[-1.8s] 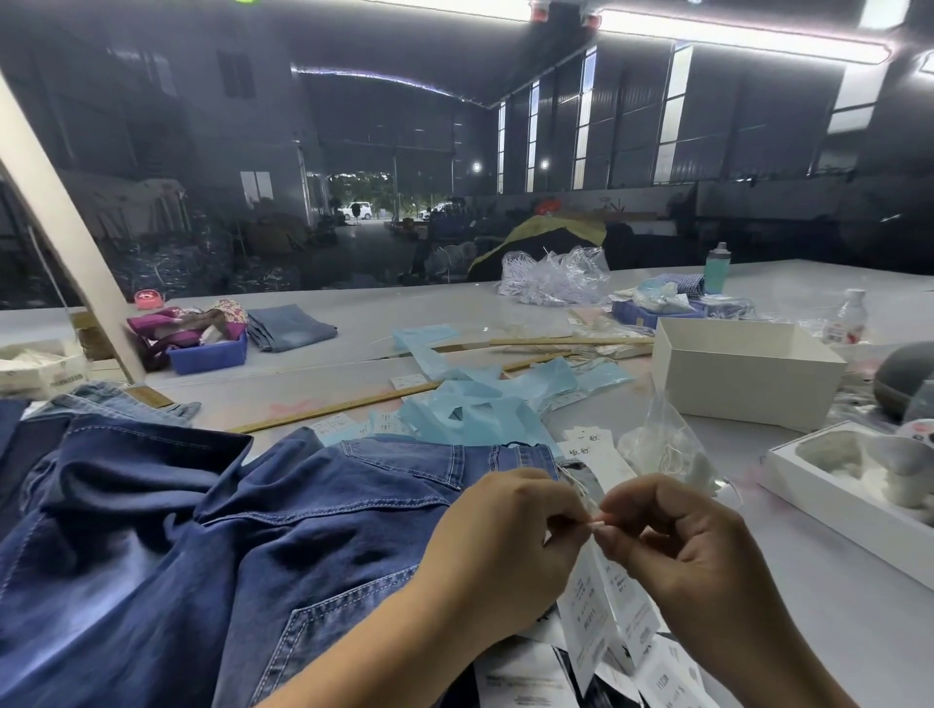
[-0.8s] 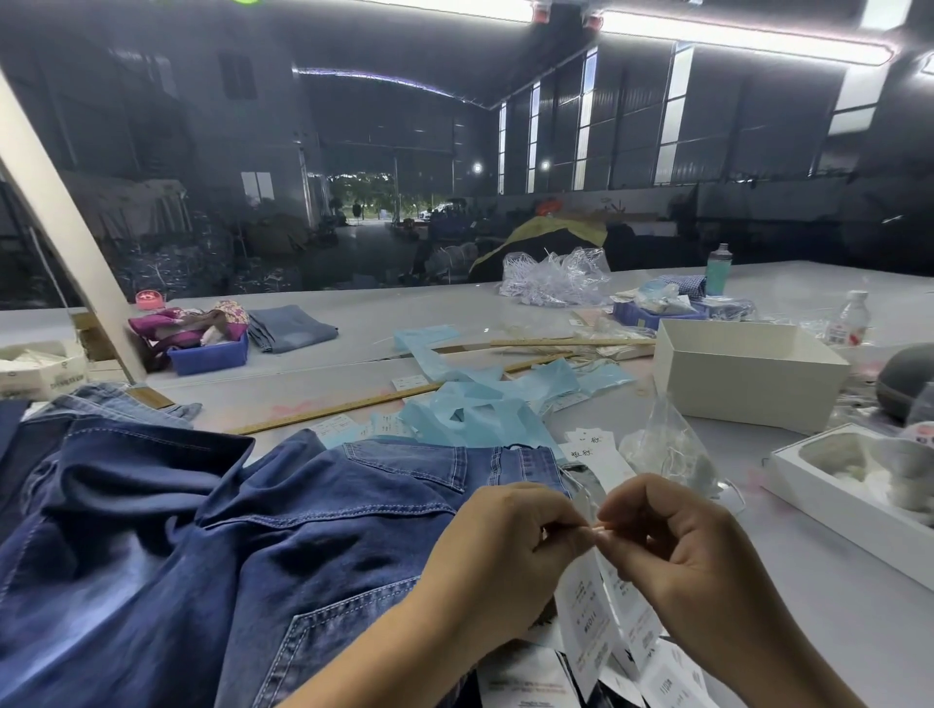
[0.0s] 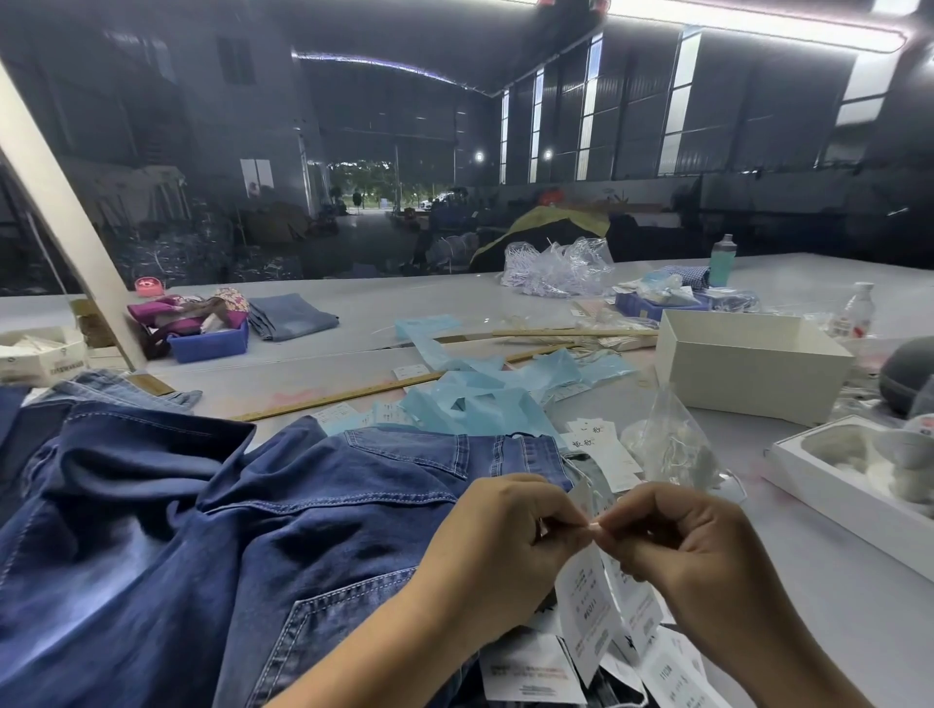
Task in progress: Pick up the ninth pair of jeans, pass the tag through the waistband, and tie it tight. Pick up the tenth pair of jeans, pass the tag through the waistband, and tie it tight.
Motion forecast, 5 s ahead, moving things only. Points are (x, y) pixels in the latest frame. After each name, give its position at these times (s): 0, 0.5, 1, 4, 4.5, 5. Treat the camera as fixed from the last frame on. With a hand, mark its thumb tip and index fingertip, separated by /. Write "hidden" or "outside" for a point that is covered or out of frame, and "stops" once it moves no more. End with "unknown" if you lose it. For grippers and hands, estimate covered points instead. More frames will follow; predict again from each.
white paper hang tag: (585, 610) (585, 620) (578, 574) hidden hidden hidden
dark blue jeans: hidden hidden hidden hidden (371, 465) (398, 461)
left hand: (597, 535)/(593, 526) (587, 568)/(584, 543) (556, 513)/(557, 493) unknown
right hand: (591, 547)/(593, 541) (593, 587)/(592, 570) (569, 517)/(553, 499) unknown

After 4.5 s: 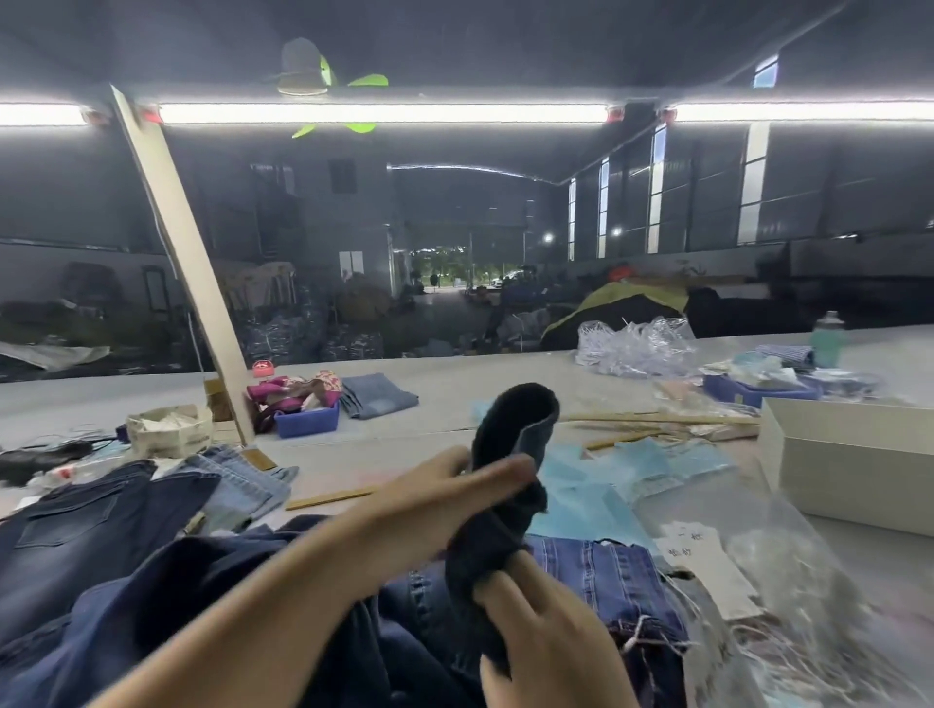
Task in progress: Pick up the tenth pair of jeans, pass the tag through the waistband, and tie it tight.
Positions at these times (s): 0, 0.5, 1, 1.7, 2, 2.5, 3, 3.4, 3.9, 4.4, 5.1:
dark blue jeans: (474, 584) (502, 584) (497, 584) (497, 638) (504, 648) (468, 664) (460, 694) (439, 675) (404, 687) outside outside
left hand: (535, 472)/(526, 475) (493, 472)/(545, 495) (398, 484)/(436, 471) (495, 479)/(510, 494) (506, 490)/(509, 502) (464, 446)/(463, 506) (568, 552)/(499, 560) (454, 547)/(456, 587) (414, 562)/(401, 604) (457, 583)/(476, 561) (483, 599)/(512, 544)
right hand: (479, 647)/(468, 603) (518, 528)/(518, 497) (652, 476)/(624, 494) (567, 510)/(534, 524) (591, 527)/(614, 504) (613, 650)/(614, 599) (566, 568)/(536, 535) (529, 547)/(511, 509) (496, 577)/(466, 558) (477, 569)/(469, 595) (502, 571)/(502, 593)

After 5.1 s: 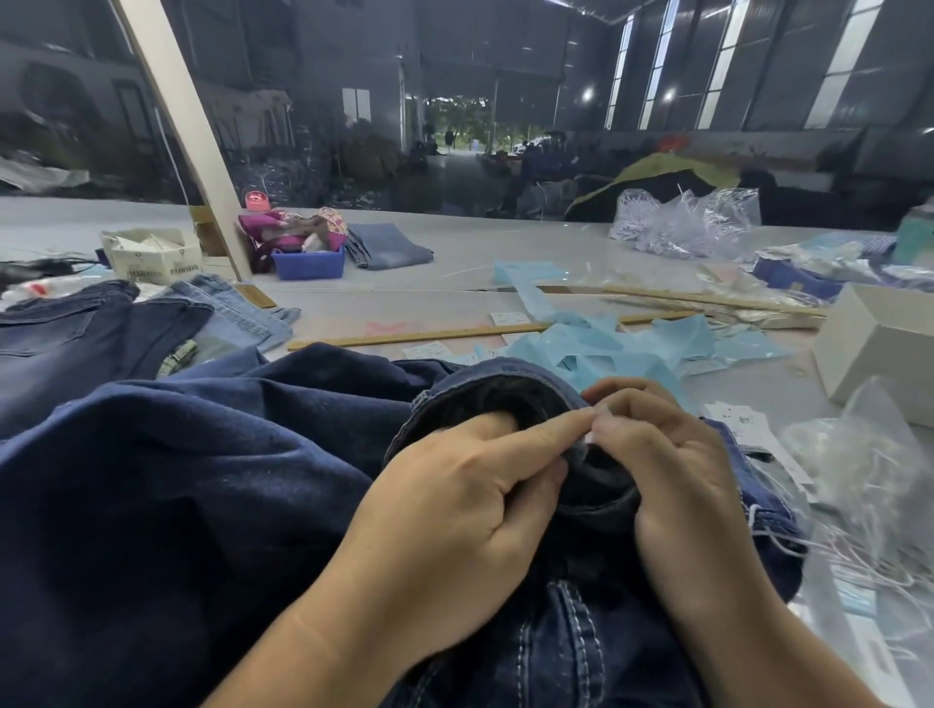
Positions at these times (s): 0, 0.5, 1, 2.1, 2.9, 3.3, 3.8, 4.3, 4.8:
dark blue jeans: (540, 606) (552, 603) (575, 497) hidden hidden hidden hidden hidden hidden
blue-backed label sheet: hidden hidden hidden (470, 302) (473, 245) (476, 248) (441, 309) (453, 267) (393, 288)
blue-backed label strip: hidden hidden hidden hidden (496, 345) (496, 345) (495, 392) (512, 399) (486, 340)
left hand: (570, 459)/(616, 390) (568, 463)/(592, 393) (513, 303)/(546, 239) (465, 350)/(444, 365) (452, 273)/(471, 274) (455, 284)/(468, 282) (391, 320)/(393, 315) (457, 354)/(482, 312) (449, 334)/(443, 349)
right hand: (599, 424)/(581, 454) (607, 467)/(585, 472) (762, 389)/(748, 407) (508, 357)/(513, 363) (487, 304)/(491, 300) (519, 277)/(521, 273) (503, 403)/(517, 390) (499, 410)/(512, 403) (500, 345)/(502, 339)

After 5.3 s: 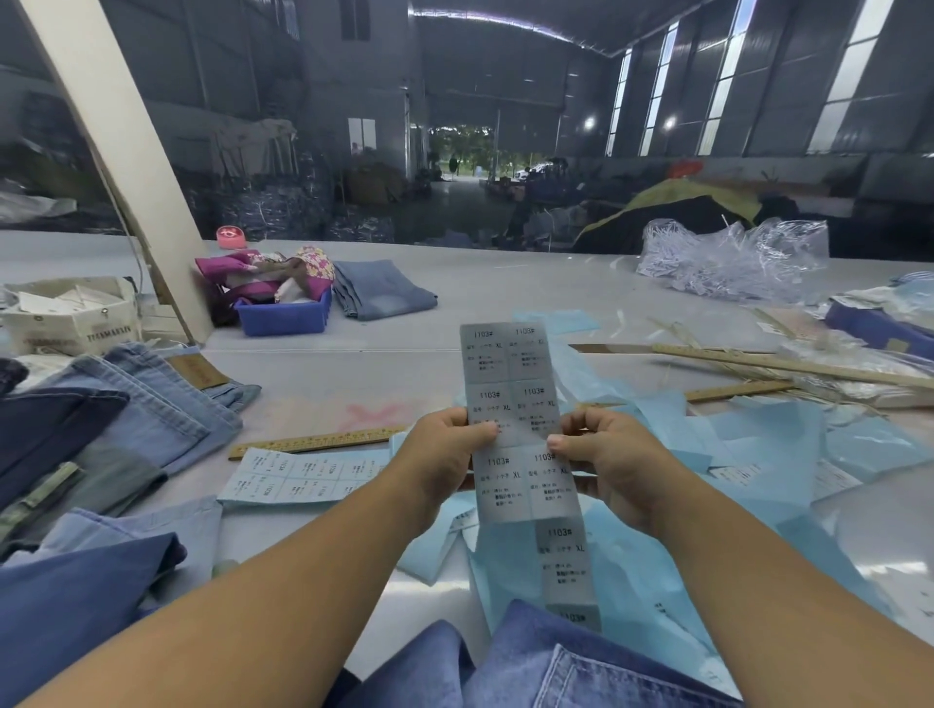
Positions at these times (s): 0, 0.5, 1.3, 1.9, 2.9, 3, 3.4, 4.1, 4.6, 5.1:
blue-backed label strip: (521, 453) (510, 459) (510, 477) (511, 463) (501, 491) (503, 490) (505, 503) (505, 500) (510, 486) (552, 506)
small white size sticker: hidden hidden hidden hidden hidden hidden hidden (515, 468) (494, 363) hidden
left hand: (492, 427)/(506, 425) (486, 411)/(477, 413) (477, 419)/(434, 379) (530, 464)/(514, 448) (517, 467)/(509, 480) (514, 470)/(507, 484) (536, 479)/(518, 486) (524, 456)/(510, 465) (473, 349)/(473, 357) outside
right hand: (545, 445)/(550, 438) (527, 493)/(508, 482) (527, 488)/(516, 476) (526, 504)/(497, 461) (517, 503)/(509, 499) (515, 504)/(512, 502) (528, 508)/(514, 498) (534, 500)/(504, 489) (567, 515)/(571, 496) outside

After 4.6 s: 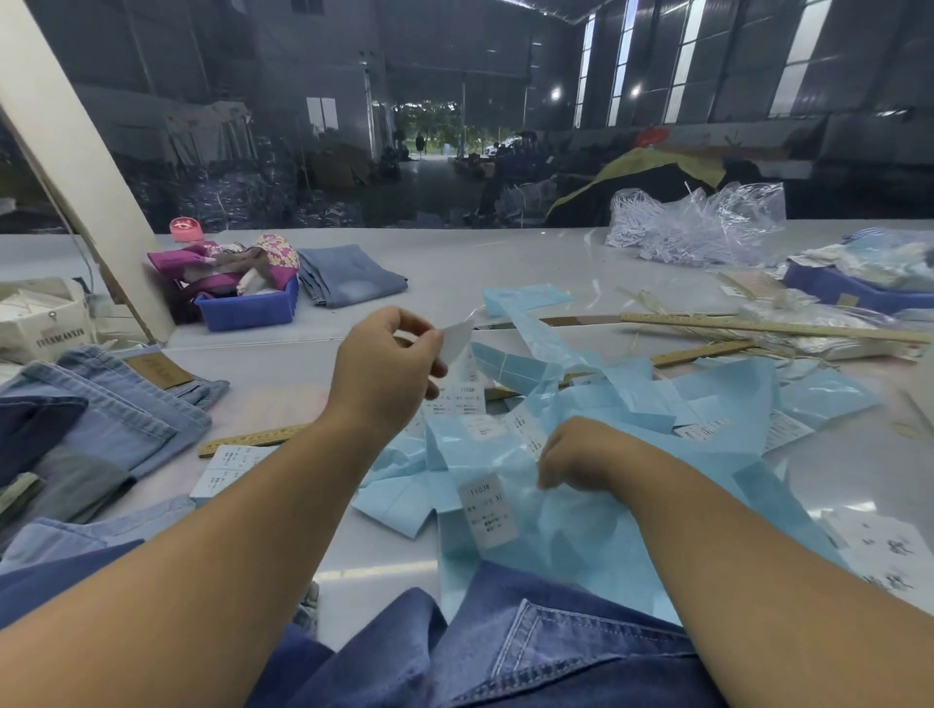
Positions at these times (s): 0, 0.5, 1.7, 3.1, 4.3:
small white size sticker: (455, 340) hidden hidden outside hidden
left hand: (433, 327)/(434, 335) outside (904, 620)/(879, 604) outside unknown
right hand: (537, 483)/(542, 465) outside outside outside unknown

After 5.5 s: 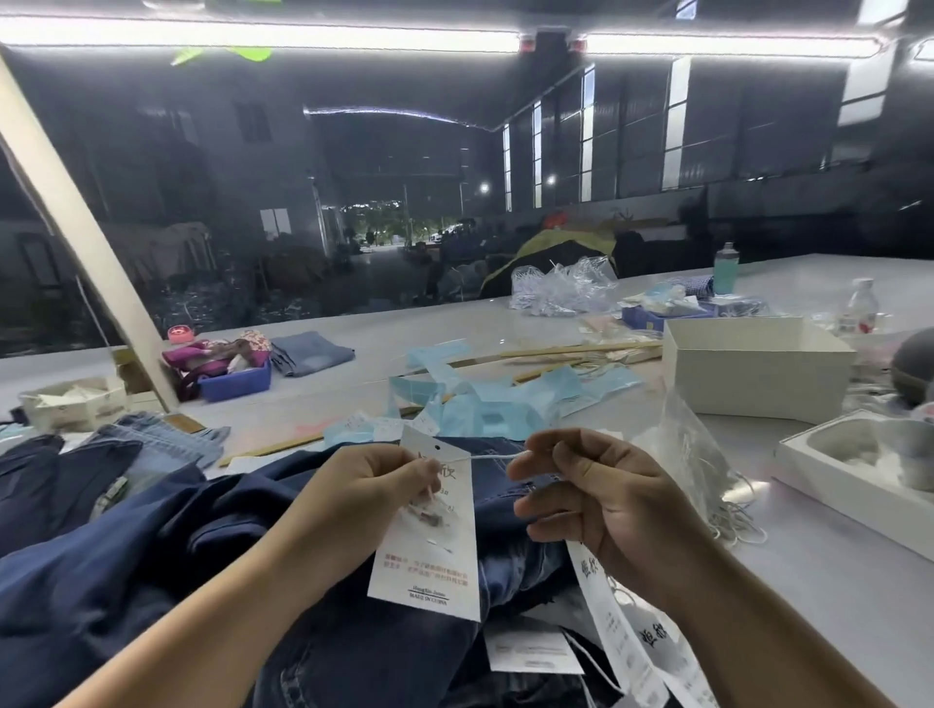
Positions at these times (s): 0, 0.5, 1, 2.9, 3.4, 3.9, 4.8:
dark blue jeans: (314, 599) (314, 599) (314, 599) (314, 599) (314, 599) (314, 599) (359, 499)
small white size sticker: (432, 528) (509, 467) (530, 492) (575, 503) (535, 528) (541, 546) (633, 588)
white hang tag with calligraphy: (429, 528) (510, 480) (530, 492) (576, 490) (537, 511) (543, 530) (629, 568)
white tag string: (489, 458) (609, 450) hidden hidden hidden hidden (601, 496)
left hand: (436, 459)/(441, 490) (512, 474)/(459, 366) (538, 453)/(547, 458) (537, 444)/(539, 436) (533, 458)/(526, 458) (556, 465)/(562, 461) (562, 481)/(554, 486)
right hand: (557, 453)/(525, 453) (611, 410)/(583, 424) (540, 444)/(513, 440) (549, 476)/(538, 458) (537, 458)/(519, 470) (557, 490)/(546, 501) (590, 521)/(604, 522)

